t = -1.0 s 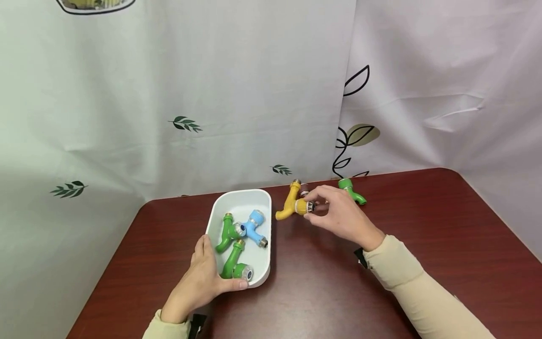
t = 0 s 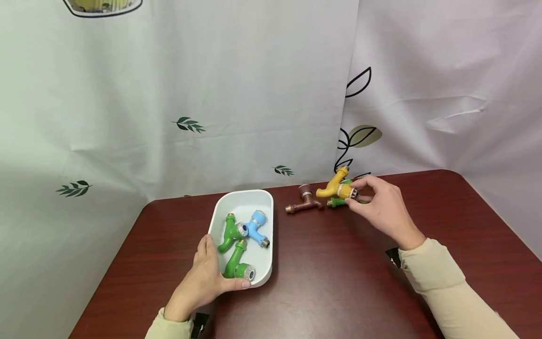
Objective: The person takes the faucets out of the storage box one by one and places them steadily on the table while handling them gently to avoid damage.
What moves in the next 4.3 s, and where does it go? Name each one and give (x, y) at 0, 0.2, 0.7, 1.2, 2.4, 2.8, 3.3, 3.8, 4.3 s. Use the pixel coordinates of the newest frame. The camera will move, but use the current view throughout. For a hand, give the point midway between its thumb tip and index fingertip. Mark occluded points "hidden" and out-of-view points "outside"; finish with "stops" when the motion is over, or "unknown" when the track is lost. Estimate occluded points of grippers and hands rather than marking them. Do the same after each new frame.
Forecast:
yellow faucet: (336, 186) (340, 185) (357, 181) (369, 181) (381, 188) stops
right hand: (347, 197) (352, 195) (368, 188) (378, 188) (385, 194) (386, 196) (387, 200) stops

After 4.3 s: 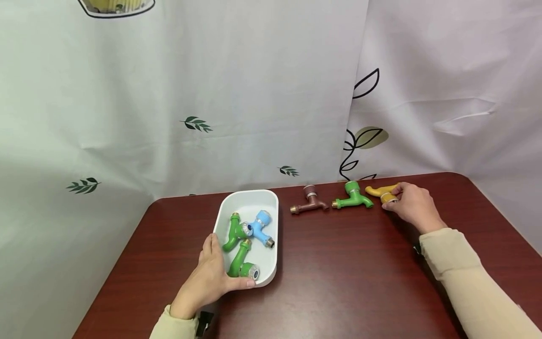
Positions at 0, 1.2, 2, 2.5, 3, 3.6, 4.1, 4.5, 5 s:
right hand: (389, 201) (349, 198) (310, 209) (285, 218) (267, 226) (255, 231) (242, 231) (236, 233) (235, 237)

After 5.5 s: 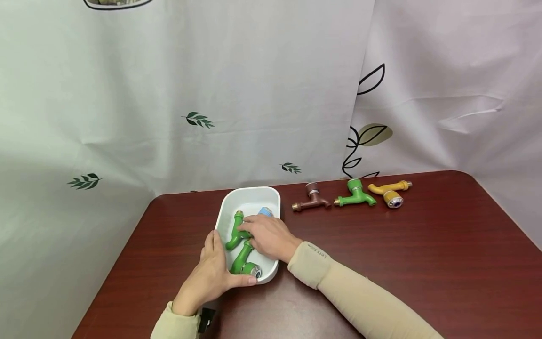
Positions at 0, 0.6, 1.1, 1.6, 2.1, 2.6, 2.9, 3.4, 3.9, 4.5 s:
green faucet: (238, 231) (239, 231) (239, 231) (239, 232) (240, 231) (243, 225) (246, 223) (252, 216) (265, 212) (282, 207)
right hand: (238, 237) (241, 235) (241, 235) (242, 235) (241, 235) (243, 230) (246, 228) (256, 222) (269, 219) (286, 217)

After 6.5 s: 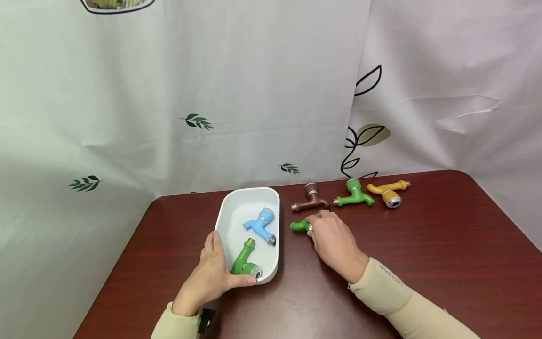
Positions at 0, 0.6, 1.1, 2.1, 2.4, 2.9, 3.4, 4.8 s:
right hand: (307, 231) (305, 233) (304, 236) (303, 235) (303, 234) (300, 230) (291, 227) (245, 261)

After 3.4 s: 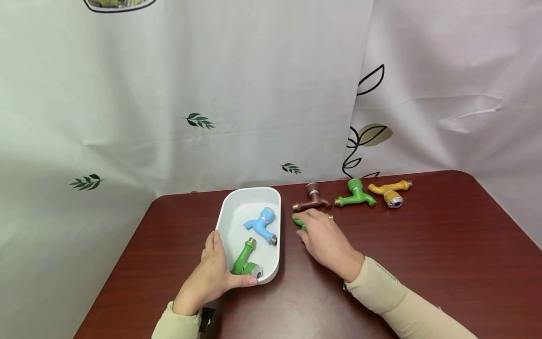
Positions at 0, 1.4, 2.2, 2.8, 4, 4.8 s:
right hand: (293, 227) (246, 261) (246, 275) (244, 275) (244, 272) (247, 271)

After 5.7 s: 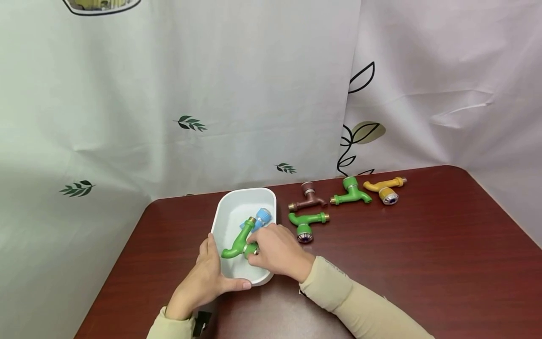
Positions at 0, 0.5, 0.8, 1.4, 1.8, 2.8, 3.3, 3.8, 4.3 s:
green faucet: (241, 243) (244, 233) (248, 229) (262, 223) (275, 222) (312, 218) (332, 217) (347, 218) (353, 221)
right hand: (246, 256) (247, 247) (251, 244) (265, 236) (279, 233) (317, 231) (337, 229) (351, 229) (358, 231)

